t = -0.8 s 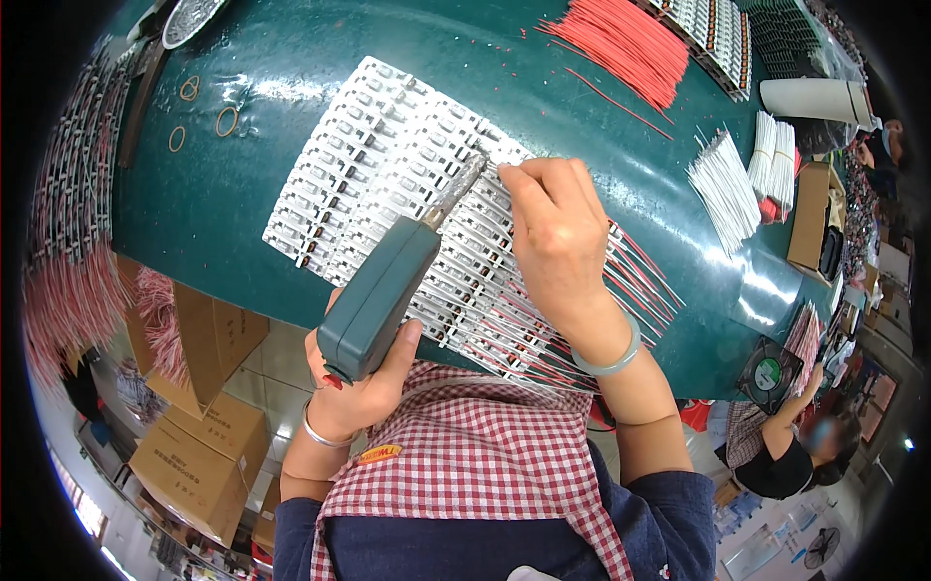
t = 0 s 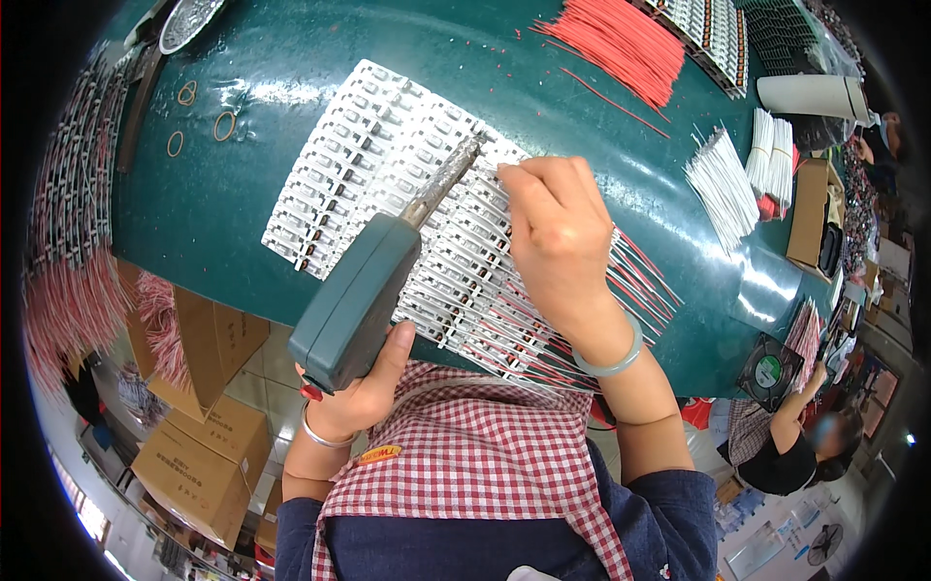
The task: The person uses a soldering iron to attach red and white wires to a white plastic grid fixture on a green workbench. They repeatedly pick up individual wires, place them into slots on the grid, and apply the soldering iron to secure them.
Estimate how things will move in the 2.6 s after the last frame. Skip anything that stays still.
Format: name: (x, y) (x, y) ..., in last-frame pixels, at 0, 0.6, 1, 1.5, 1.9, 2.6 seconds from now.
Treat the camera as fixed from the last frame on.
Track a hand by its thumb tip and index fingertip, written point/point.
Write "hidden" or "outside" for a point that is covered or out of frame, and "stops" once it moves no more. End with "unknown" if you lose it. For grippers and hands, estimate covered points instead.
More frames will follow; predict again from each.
dark green soldering gun: (371, 279) (391, 263) (374, 266) (314, 286) (297, 309) (284, 305)
left hand: (404, 329)/(395, 320) (415, 315)/(403, 291) (401, 317)/(388, 281) (374, 337)/(345, 291) (352, 345)/(314, 308) (338, 341)/(312, 310)
right hand: (522, 195)/(511, 170) (526, 174)/(514, 158) (525, 177)/(513, 157) (533, 163)/(520, 150) (460, 275)/(448, 264) (474, 258)/(472, 256)

